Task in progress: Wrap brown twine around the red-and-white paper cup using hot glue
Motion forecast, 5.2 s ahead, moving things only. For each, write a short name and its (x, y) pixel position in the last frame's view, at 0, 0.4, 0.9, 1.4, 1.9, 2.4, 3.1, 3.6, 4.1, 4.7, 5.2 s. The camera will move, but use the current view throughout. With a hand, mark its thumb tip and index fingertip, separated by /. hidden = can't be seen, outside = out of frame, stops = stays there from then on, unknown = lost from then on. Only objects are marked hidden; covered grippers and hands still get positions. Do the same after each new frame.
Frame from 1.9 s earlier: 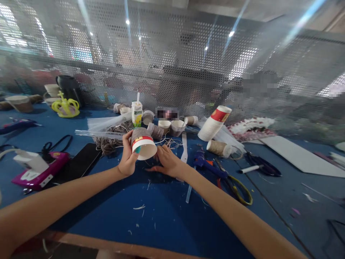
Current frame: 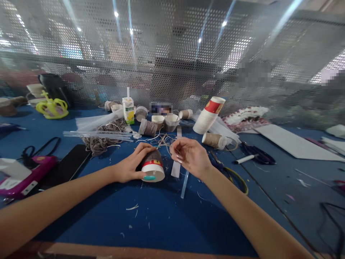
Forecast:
twine-wrapped red-and-white paper cup: (153, 165) (153, 165) (153, 166) (154, 166) (154, 166) (154, 166) (154, 166) (154, 166) (153, 166) (153, 157) (153, 157)
left hand: (150, 178)/(157, 148) (150, 176)/(150, 148) (149, 178)/(149, 159) (149, 180)/(149, 161) (149, 180)/(151, 160) (149, 177)/(151, 158) (149, 177)/(153, 159) (149, 175)/(148, 155) (151, 176)/(149, 146) (150, 172)/(147, 140) (149, 174)/(146, 142)
right hand: (179, 139)/(176, 149) (171, 144)/(172, 158) (167, 148)/(169, 162) (166, 149)/(169, 164) (166, 151)/(169, 165) (165, 152)/(168, 164) (162, 153)/(166, 164) (161, 154)/(164, 164) (158, 154)/(167, 166) (165, 151)/(175, 152) (163, 150)/(167, 143)

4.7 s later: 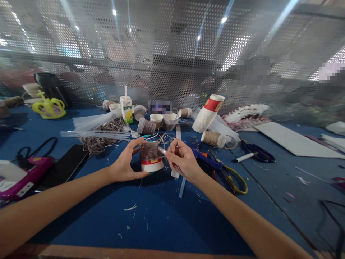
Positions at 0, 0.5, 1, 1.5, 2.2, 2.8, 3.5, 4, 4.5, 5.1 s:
twine-wrapped red-and-white paper cup: (151, 157) (151, 157) (150, 154) (151, 155) (154, 159) (155, 157) (152, 151) (151, 149) (149, 148) (149, 152)
blue hot glue gun: (205, 159) (205, 159) (205, 159) (205, 159) (205, 159) (205, 159) (200, 156) (202, 142) (194, 146) (179, 169)
left hand: (148, 172)/(144, 140) (147, 174)/(143, 141) (147, 169)/(143, 139) (147, 170)/(145, 141) (147, 176)/(145, 142) (144, 166)/(152, 144) (145, 162)/(138, 135) (144, 161)/(144, 136) (141, 159)/(144, 133) (145, 163)/(150, 137)
right hand: (163, 150)/(174, 151) (161, 149)/(165, 142) (176, 150)/(170, 164) (175, 152)/(168, 170) (158, 167)/(162, 134) (158, 164)/(158, 138) (206, 166)/(205, 157) (194, 144)/(197, 145) (185, 151)/(182, 159) (175, 170)/(180, 176)

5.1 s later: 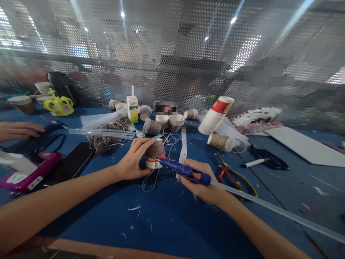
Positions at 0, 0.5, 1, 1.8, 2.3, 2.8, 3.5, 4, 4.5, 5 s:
blue hot glue gun: (187, 172) (187, 171) (189, 171) (192, 167) (195, 164) (191, 158) (199, 153) (203, 158) stops
left hand: (150, 163)/(157, 138) (150, 163)/(157, 139) (150, 163)/(156, 139) (149, 160)/(153, 136) (148, 159)/(151, 135) (149, 162)/(148, 135) (150, 160)/(155, 136) (154, 161)/(153, 137) (152, 160)/(152, 135) (154, 165)/(155, 138)
right hand: (181, 173)/(187, 179) (182, 173)/(189, 179) (184, 173)/(192, 178) (185, 171)/(195, 176) (189, 169)/(197, 173) (190, 160)/(196, 162) (195, 170)/(189, 156) (181, 193)/(164, 185) (182, 185)/(175, 177) (184, 184)/(179, 175)

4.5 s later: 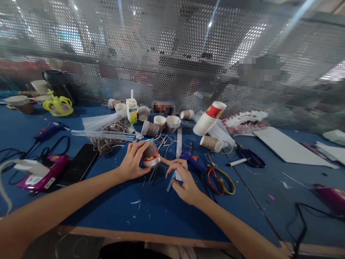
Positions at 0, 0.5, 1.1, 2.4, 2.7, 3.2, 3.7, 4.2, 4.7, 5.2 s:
twine-wrapped red-and-white paper cup: (151, 154) (153, 156) (155, 159) (159, 163) (155, 156) (153, 155) (153, 154) (152, 153) (153, 157) (153, 157)
blue hot glue gun: (193, 161) (193, 161) (193, 161) (186, 159) (189, 159) (194, 152) (189, 169) (188, 170) (173, 175) (176, 174)
left hand: (150, 161)/(151, 141) (152, 166)/(153, 144) (152, 170)/(153, 147) (153, 172)/(154, 150) (151, 165)/(153, 144) (152, 167)/(149, 142) (152, 162)/(150, 143) (153, 163)/(150, 141) (156, 168)/(151, 145) (156, 167)/(150, 146)
right hand: (176, 182)/(169, 176) (177, 182)/(173, 175) (177, 175)/(178, 169) (176, 168)/(178, 149) (190, 165)/(191, 158) (191, 156)/(193, 150) (174, 172)/(175, 170) (172, 171)/(168, 170) (164, 184)/(169, 180) (166, 180)/(169, 178)

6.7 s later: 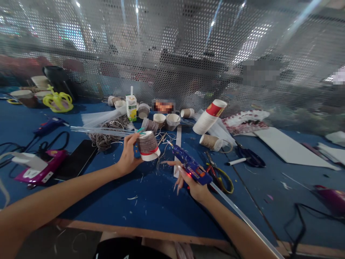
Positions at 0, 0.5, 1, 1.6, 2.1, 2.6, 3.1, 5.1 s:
blue hot glue gun: (191, 165) hidden hidden (177, 170) (176, 169) (177, 170) (180, 168) (184, 165)
left hand: (149, 155)/(139, 134) (149, 158)/(141, 131) (151, 161)/(145, 136) (153, 166)/(150, 139) (153, 165)/(151, 140) (153, 164)/(150, 140) (151, 161)/(147, 138) (151, 162)/(144, 138)

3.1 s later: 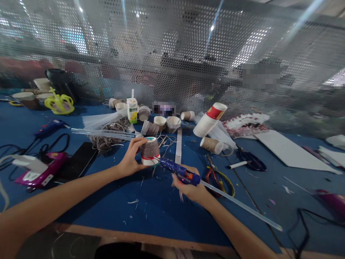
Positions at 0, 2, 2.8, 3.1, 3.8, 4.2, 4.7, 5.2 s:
blue hot glue gun: (180, 171) (185, 168) (185, 168) (186, 170) (194, 158) (192, 160) (197, 165) (197, 165)
left hand: (152, 164)/(148, 141) (151, 165)/(145, 140) (151, 166)/(144, 141) (152, 164)/(145, 140) (148, 157)/(147, 137) stops
right hand: (171, 174)/(176, 181) (175, 171)/(182, 177) (174, 171)/(181, 177) (174, 173)/(181, 181) (187, 163)/(199, 159) (189, 160)/(194, 148) (156, 197)/(150, 179) (159, 185)/(155, 174)

